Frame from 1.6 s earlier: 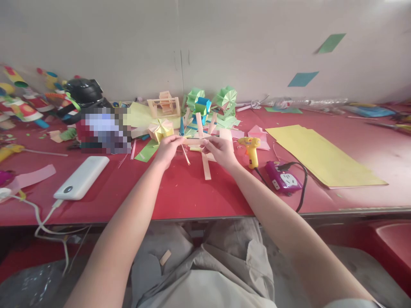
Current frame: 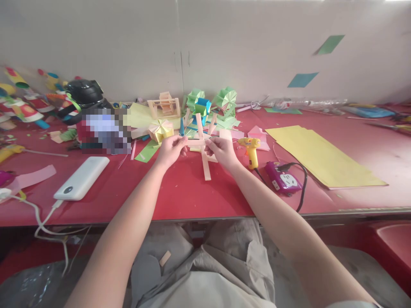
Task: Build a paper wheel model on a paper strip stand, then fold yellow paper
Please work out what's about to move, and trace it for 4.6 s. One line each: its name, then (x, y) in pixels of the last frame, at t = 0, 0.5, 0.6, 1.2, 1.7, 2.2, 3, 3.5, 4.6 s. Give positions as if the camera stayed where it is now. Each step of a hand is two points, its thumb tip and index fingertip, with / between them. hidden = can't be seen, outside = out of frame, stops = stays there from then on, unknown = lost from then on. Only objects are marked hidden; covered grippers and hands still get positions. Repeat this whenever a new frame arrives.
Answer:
peach paper strip: (193, 141) (193, 141) (194, 142) (183, 137) (185, 139) (182, 132) (184, 146) (188, 144) (176, 136)
peach paper strip: (203, 149) (203, 149) (203, 149) (203, 150) (202, 148) (205, 145) (205, 155) (204, 161) (204, 159)
left hand: (190, 136)/(186, 147) (188, 136)/(187, 145) (191, 139)/(189, 145) (178, 137)/(178, 139) (187, 137)/(184, 142) (182, 137)/(180, 134) (187, 145)/(185, 139) (190, 145)/(191, 136) (182, 138)/(181, 138)
right hand: (206, 139)/(206, 148) (205, 138)/(207, 149) (206, 139)/(207, 149) (198, 154)/(204, 149) (202, 157)/(206, 152) (207, 148)/(208, 145) (200, 154)/(205, 153) (193, 154)/(201, 159) (193, 155)/(199, 157)

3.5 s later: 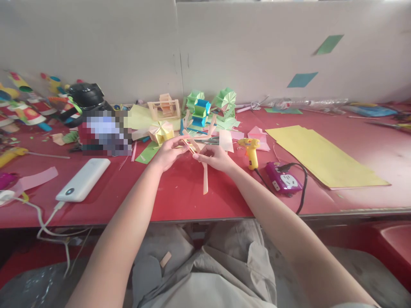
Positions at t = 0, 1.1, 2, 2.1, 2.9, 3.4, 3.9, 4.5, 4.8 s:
peach paper strip: (188, 145) (176, 137) (183, 159) (183, 161) (184, 162) (184, 163) (184, 165) (186, 168) (185, 168)
peach paper strip: (204, 162) (203, 160) (201, 159) (201, 159) (192, 154) (190, 151) (193, 160) (200, 170) (198, 170)
left hand: (190, 146)/(190, 137) (182, 139)/(181, 140) (185, 148)/(183, 147) (185, 151)/(185, 148) (188, 145)/(182, 143) (188, 145)/(186, 144) (188, 145)/(184, 145) (198, 152)/(195, 149) (196, 149)/(194, 148)
right hand: (192, 155)/(201, 160) (193, 156)/(199, 158) (196, 157)/(197, 156) (196, 155)/(195, 156) (196, 166)/(187, 152) (193, 167)/(188, 150) (197, 155)/(193, 151) (195, 151)/(198, 150) (196, 151)/(198, 148)

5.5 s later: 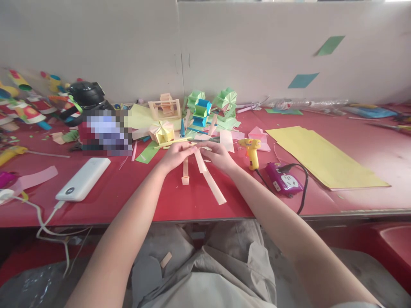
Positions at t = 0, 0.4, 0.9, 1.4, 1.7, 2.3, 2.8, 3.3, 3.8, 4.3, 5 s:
peach paper strip: (207, 175) (204, 163) (205, 161) (206, 159) (204, 159) (205, 155) (206, 153) (201, 145) (201, 146) (201, 149) (205, 144)
left hand: (199, 147)/(191, 157) (187, 140)/(184, 145) (187, 140)/(185, 141) (186, 137)/(186, 137) (184, 138)/(184, 137) (187, 136)/(184, 139) (190, 142)/(187, 139) (184, 138)/(180, 138) (187, 138)/(181, 138) (197, 144)/(192, 144) (198, 146)/(196, 141)
right hand: (199, 148)/(195, 147) (193, 159)/(189, 151) (194, 154)/(197, 160) (194, 154)/(198, 159) (195, 156)/(199, 160) (198, 154)/(203, 157) (201, 155)/(203, 158) (203, 145)/(206, 149) (202, 144)/(202, 141) (203, 140)/(206, 149) (208, 134)/(207, 140)

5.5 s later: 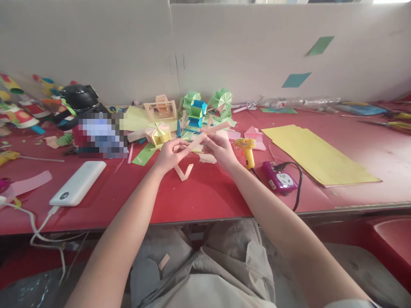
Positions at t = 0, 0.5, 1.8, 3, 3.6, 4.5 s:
peach paper strip: (202, 138) (200, 144) (195, 149) (200, 145) (200, 144) (196, 149)
left hand: (193, 149)/(190, 147) (200, 145)/(197, 148) (198, 144)/(194, 146) (195, 150)/(192, 150) (190, 158)/(187, 140) (194, 142)/(193, 148)
right hand: (204, 138)/(203, 138) (198, 142)/(200, 148) (198, 145)/(190, 144) (205, 140)/(210, 142) (206, 135)/(209, 144) (195, 143)/(195, 152)

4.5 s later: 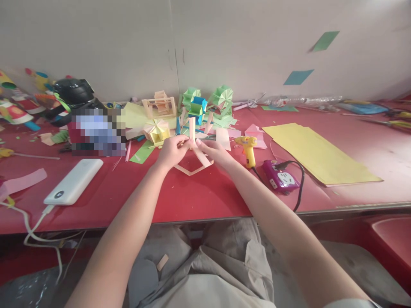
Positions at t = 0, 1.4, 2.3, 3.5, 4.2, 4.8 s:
peach paper strip: (187, 172) (175, 173) (176, 163) (174, 168) (175, 179) (175, 179)
peach paper strip: (195, 147) (195, 150) hidden (201, 162) stops
left hand: (194, 140)/(192, 146) (181, 140)/(179, 136) (172, 147)/(170, 137) (173, 140)/(172, 137) (163, 149)/(165, 145) (163, 147)/(166, 142)
right hand: (194, 141)/(194, 151) (204, 151)/(205, 152) unknown

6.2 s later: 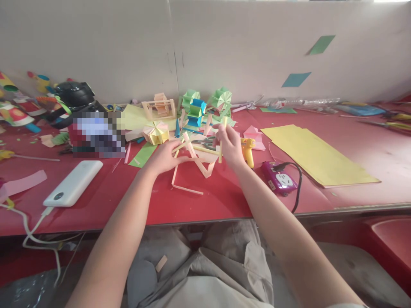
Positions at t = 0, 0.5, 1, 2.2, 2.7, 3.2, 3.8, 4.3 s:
peach paper strip: (174, 181) (170, 170) (181, 164) stops
narrow yellow paper stick: (222, 140) (206, 149) (217, 160) hidden hidden hidden hidden hidden
narrow yellow paper stick: (180, 146) (178, 135) (174, 145) stops
yellow hot glue gun: (247, 150) (247, 150) (247, 149) (199, 146) (197, 147) (199, 147) (209, 145) (210, 145)
left hand: (188, 156)/(187, 150) (180, 149)/(178, 150) (180, 151)/(170, 153) (182, 152)/(173, 154) (184, 151)/(173, 154) (181, 151)/(172, 154) (181, 151)/(171, 154) (181, 151)/(168, 152)
right hand: (222, 124)/(213, 130) (208, 151)/(206, 151) (241, 162)/(252, 172) (199, 153)/(205, 159) (196, 155)/(206, 158) (199, 155)/(206, 158) (210, 152)/(217, 156) (210, 153)/(218, 157)

